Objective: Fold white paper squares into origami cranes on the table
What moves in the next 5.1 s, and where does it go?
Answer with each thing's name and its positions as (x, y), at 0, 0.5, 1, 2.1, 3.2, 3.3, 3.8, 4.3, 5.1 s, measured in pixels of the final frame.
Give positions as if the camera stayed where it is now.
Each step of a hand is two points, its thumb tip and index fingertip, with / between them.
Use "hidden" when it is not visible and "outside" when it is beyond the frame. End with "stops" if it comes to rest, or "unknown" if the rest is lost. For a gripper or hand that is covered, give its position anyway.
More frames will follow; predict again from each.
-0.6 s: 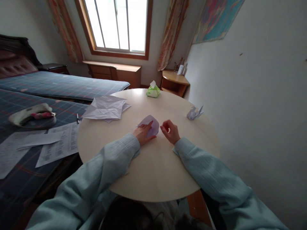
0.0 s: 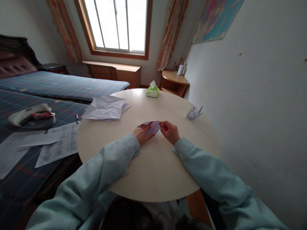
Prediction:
white origami paper: (153, 128) (152, 130) (153, 129) (153, 129) (153, 130) (155, 131) (151, 136) (152, 139) (153, 131)
left hand: (154, 135)/(153, 122) (148, 128)/(152, 124) (143, 126)/(148, 123) (145, 122)/(146, 121) (148, 125)/(147, 118) (148, 126)/(146, 118) (150, 129)/(150, 131) (149, 131)/(149, 130) (147, 133)/(152, 130)

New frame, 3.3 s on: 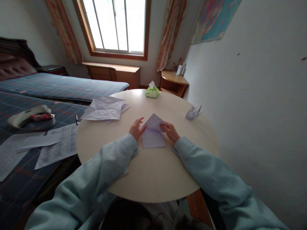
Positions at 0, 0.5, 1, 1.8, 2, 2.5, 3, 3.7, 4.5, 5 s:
white origami paper: (154, 132) (151, 137) (151, 139) (153, 131) (152, 131) (147, 130) (147, 131) (146, 130) (144, 130) (143, 129)
left hand: (147, 126)/(146, 119) (150, 130)/(149, 131) (148, 131)/(148, 131) (147, 134)/(151, 130) (151, 135)/(153, 129) (145, 131)/(147, 128) (147, 130)/(151, 128) (148, 132)/(149, 125) unknown
right hand: (160, 125)/(158, 127) (161, 124)/(160, 123) (160, 128)/(161, 128) (161, 128)/(161, 124) (159, 127)/(154, 125) (156, 137)/(149, 135) (152, 134)/(150, 133) (148, 140)/(148, 128) (170, 137)/(166, 133) (149, 132)/(144, 128)

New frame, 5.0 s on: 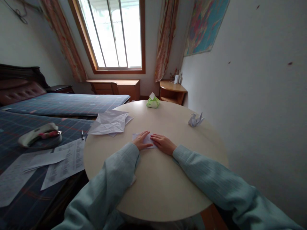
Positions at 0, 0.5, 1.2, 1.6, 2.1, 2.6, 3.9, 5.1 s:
white origami paper: (148, 140) (148, 141) (148, 141) (149, 141) (148, 138) (148, 137) (150, 130) (156, 144)
left hand: (152, 145)/(150, 133) (149, 149)/(152, 137) (144, 143)/(150, 139) (147, 134)/(150, 132) (143, 134)/(135, 122) (142, 133)/(133, 127) (145, 135)/(148, 130) (148, 141)/(152, 140)
right hand: (154, 143)/(149, 139) (154, 143)/(150, 138) (152, 147)/(149, 137) (156, 140)/(151, 136) (157, 140)/(152, 136) (158, 139)/(152, 134) (162, 136)/(156, 129) (163, 129)/(161, 129)

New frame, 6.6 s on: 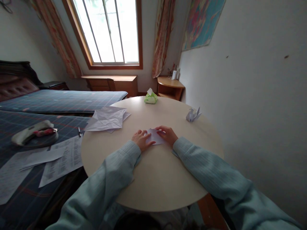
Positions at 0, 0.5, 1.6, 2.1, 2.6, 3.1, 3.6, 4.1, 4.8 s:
white origami paper: (154, 137) (153, 134) (151, 138) (150, 138) (149, 134) (146, 132) stops
left hand: (154, 142)/(152, 135) (152, 139)/(150, 133) (145, 138)/(149, 133) (150, 139)/(150, 132) (148, 135)/(146, 129) (147, 135)/(140, 127) (145, 136)/(142, 128) (145, 135)/(142, 129) (140, 132)/(144, 129)
right hand: (158, 132)/(154, 130) (160, 133)/(156, 130) (153, 137)/(151, 140) (153, 140)/(148, 135) (154, 138)/(150, 133) (155, 134)/(153, 135) (156, 135)/(154, 132) (156, 135)/(154, 131) (154, 135)/(154, 124)

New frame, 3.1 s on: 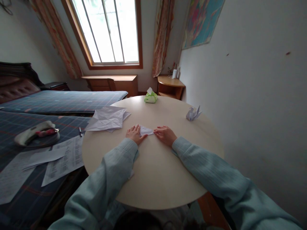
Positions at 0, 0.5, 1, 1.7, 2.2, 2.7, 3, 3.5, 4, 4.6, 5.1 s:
white origami paper: (146, 131) (147, 131) (146, 130) (148, 130) (152, 132) (151, 133) (151, 133) (151, 136) (150, 137) (150, 135) (155, 130)
left hand: (148, 134)/(141, 126) (146, 135)/(142, 127) (145, 134)/(142, 129) (140, 131)/(144, 128) (145, 133)/(149, 129) (143, 132)/(148, 128) (143, 132)/(147, 128) (146, 133)/(150, 128) (143, 133)/(147, 131) (144, 130)/(146, 128) (150, 137)/(152, 128)
right hand: (156, 134)/(153, 134) (157, 134)/(155, 131) (156, 134)/(155, 130) (154, 134)/(154, 123) (153, 134)/(152, 125) (155, 134)/(152, 128) (155, 132)/(153, 129) (154, 136)/(151, 129) (153, 136)/(151, 127) (154, 136)/(152, 126) (164, 130)/(157, 125)

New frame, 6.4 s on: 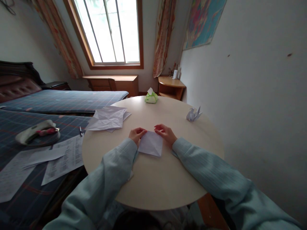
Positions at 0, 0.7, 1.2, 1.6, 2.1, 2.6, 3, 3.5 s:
white origami paper: (151, 143) (152, 136) (154, 140) (154, 140) (154, 140) (154, 139) (152, 141) (150, 141)
left hand: (148, 131)/(146, 131) (146, 131)/(144, 133) (154, 142)/(157, 134) (155, 154)/(158, 136) (155, 152)/(159, 136) (153, 147)/(158, 138) (148, 138)/(154, 136) (147, 132)/(149, 133)
right hand: (156, 131)/(155, 129) (158, 129)/(158, 128) (159, 134)/(157, 131) (160, 134)/(158, 131) (160, 134)/(157, 131) (160, 133)/(158, 131) (158, 132)/(158, 132) (153, 136)/(151, 135)

